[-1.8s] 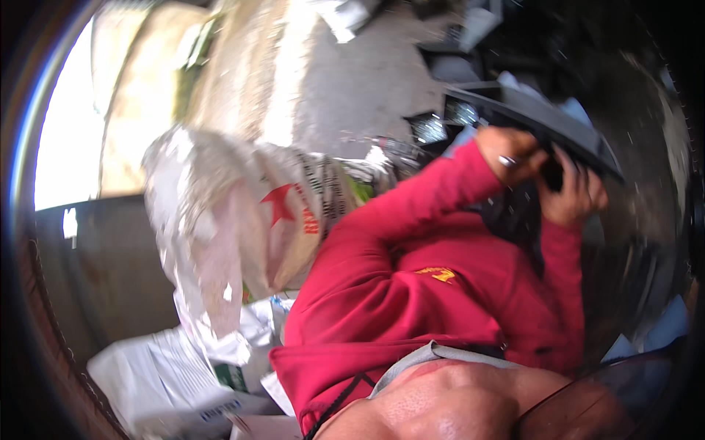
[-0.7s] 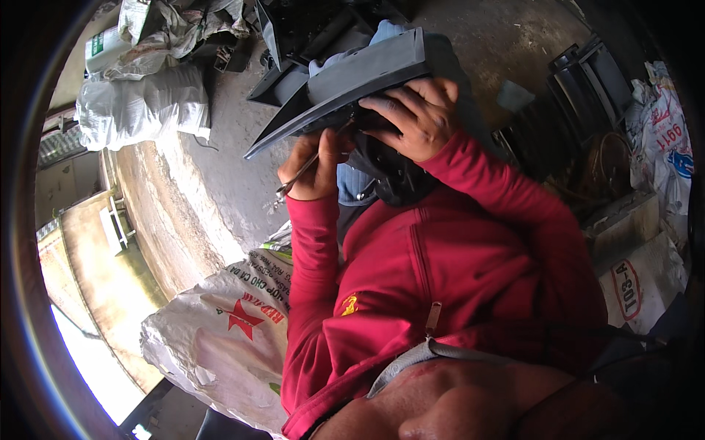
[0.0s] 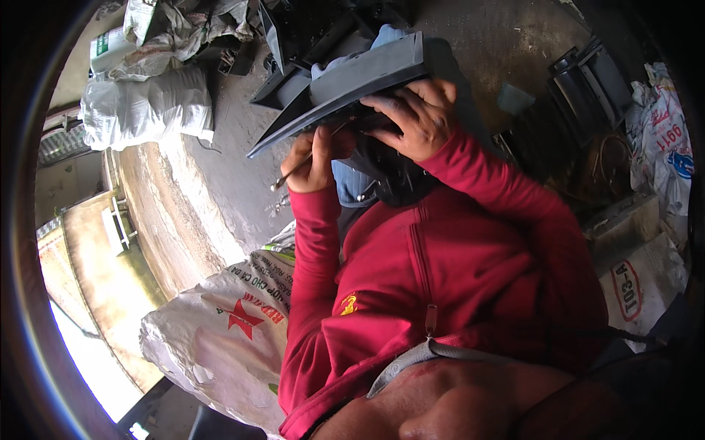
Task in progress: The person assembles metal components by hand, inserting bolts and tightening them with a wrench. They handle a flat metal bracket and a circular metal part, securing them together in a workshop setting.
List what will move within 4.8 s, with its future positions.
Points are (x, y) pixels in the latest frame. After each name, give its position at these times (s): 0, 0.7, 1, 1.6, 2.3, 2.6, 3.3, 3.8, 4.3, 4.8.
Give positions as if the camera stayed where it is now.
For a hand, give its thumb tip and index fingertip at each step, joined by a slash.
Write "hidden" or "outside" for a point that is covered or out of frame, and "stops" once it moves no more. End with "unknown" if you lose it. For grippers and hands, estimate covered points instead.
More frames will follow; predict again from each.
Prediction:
dark metal bracket assembly with rounded plate: (361, 101) (358, 104) (357, 104) (359, 106) (359, 110) (361, 106) (372, 112) (372, 109) (360, 105) (473, 47)
silver combination wrench: (302, 164) (308, 194) (301, 181) (308, 183) (307, 172) (322, 177) (332, 165) (356, 160) (414, 169) (414, 169)
left hand: (318, 132)/(332, 127) (337, 138)/(337, 133) (338, 133)/(338, 124) (343, 126)/(344, 116) (323, 131)/(347, 127) (339, 131)/(342, 127) (342, 121)/(350, 114) (340, 122)/(351, 123) (310, 150)/(315, 151) (329, 163)/(328, 166)
right hand: (374, 128)/(364, 99) (373, 129)/(362, 99) (370, 129)/(360, 100) (375, 132)/(367, 107) (377, 132)/(378, 109) (374, 129)/(375, 105) (385, 126)/(386, 106) (391, 118)/(389, 94) (368, 120)/(347, 107) (473, 50)/(462, 43)

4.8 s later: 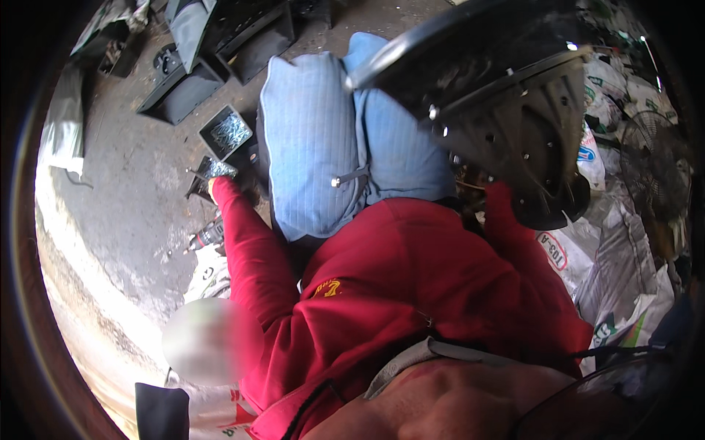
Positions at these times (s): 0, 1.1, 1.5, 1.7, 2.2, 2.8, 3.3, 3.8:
dark metal bracket assembly with rounded plate: (490, 93) (417, 99) (374, 120) (382, 126) (410, 135) (402, 135) (413, 135) (407, 131)
left hand: (221, 182)/(219, 186) (206, 173)/(198, 166) (339, 146)/(344, 133) (369, 152)/(373, 143) (370, 152)/(372, 144) (380, 152)/(382, 147) (386, 140)/(388, 118) (377, 163)/(391, 139)
right hand: (493, 98)/(475, 84) (491, 142)/(470, 113) (426, 169)/(398, 132) (424, 172)/(397, 142) (408, 169)/(417, 139) (400, 160)/(414, 135) (401, 165)/(427, 138) (400, 163)/(421, 138)

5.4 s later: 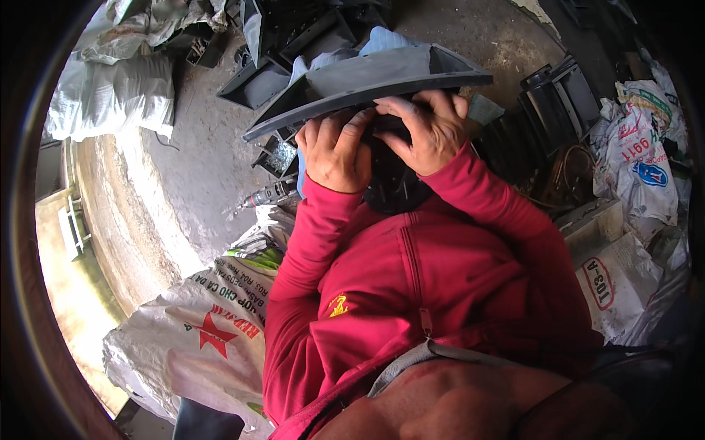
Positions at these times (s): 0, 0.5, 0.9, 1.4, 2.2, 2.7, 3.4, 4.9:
dark metal bracket assembly with rounded plate: (374, 101) (374, 98) (371, 98) (370, 97) (370, 99) (361, 118) (363, 114) (369, 102)
silver combination wrench: hidden hidden hidden hidden hidden hidden (298, 175) (271, 157)
left hand: (353, 141)/(365, 113) (350, 136)/(360, 107) (341, 135)/(354, 104) (342, 133)/(355, 108) (343, 132)/(358, 104) (323, 177)/(316, 160) (264, 179)/(273, 175) (297, 131)/(308, 121)

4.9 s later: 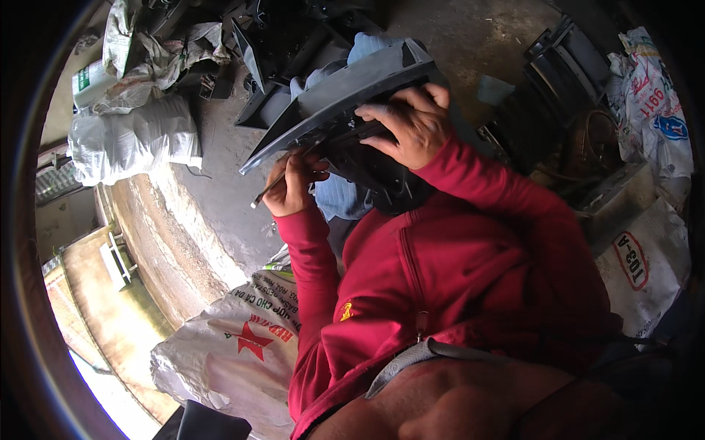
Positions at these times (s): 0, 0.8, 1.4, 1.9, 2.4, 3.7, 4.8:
silver combination wrench: (278, 181) (279, 197) (337, 164) (338, 151) (277, 204) (319, 160) (316, 174)
left hand: (293, 156)/(304, 144) (296, 167)/(301, 151) (340, 154)/(336, 124) (330, 154)/(334, 131) (303, 162)/(301, 150) (344, 131)/(341, 126) (340, 141)/(335, 136)

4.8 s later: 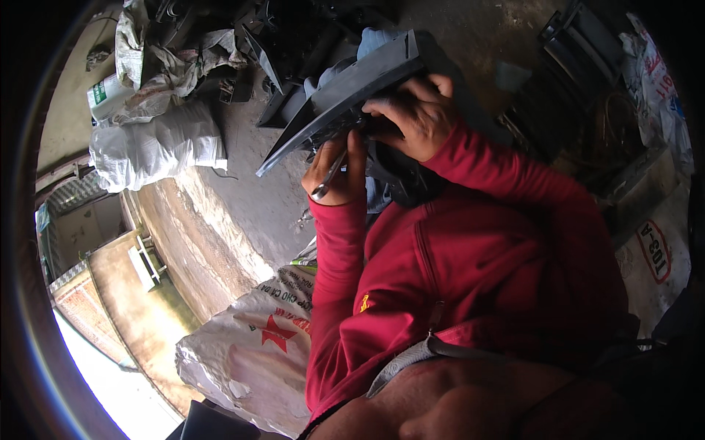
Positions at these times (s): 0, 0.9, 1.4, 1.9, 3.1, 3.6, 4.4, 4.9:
silver combination wrench: (333, 172) (365, 162) (311, 175) (289, 183) (321, 164) (360, 164) (380, 134) (333, 176)
left hand: (354, 137)/(349, 133) (368, 126)/(361, 122) (336, 138)/(339, 137) (305, 145)/(326, 140) (357, 126)/(349, 122) (362, 126)/(358, 123) (372, 120)/(362, 113) (346, 134)/(339, 125)

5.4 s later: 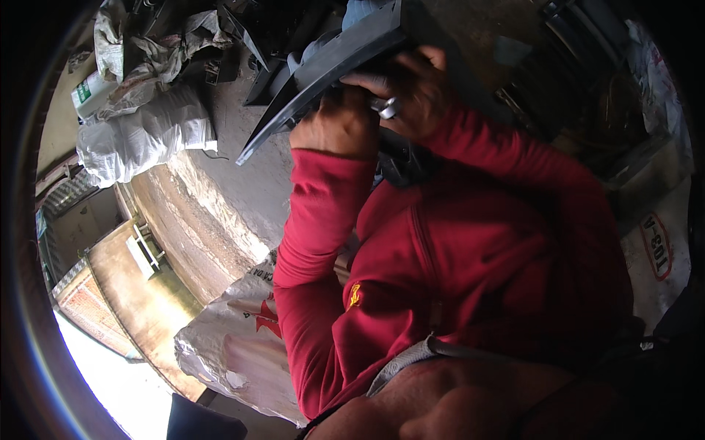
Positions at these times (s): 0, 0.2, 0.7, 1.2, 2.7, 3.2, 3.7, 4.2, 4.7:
silver combination wrench: (381, 107) (330, 149) (335, 154) (279, 178) (268, 183) (278, 144) (344, 149) (289, 166) (272, 167)
left hand: (358, 107)/(354, 91) (349, 108)/(343, 98) (350, 115)/(341, 106) (308, 128)/(321, 119) (298, 137)/(305, 127) (323, 102)/(329, 99) (350, 109)/(344, 103) (321, 122)/(322, 115) (292, 128)/(307, 121)

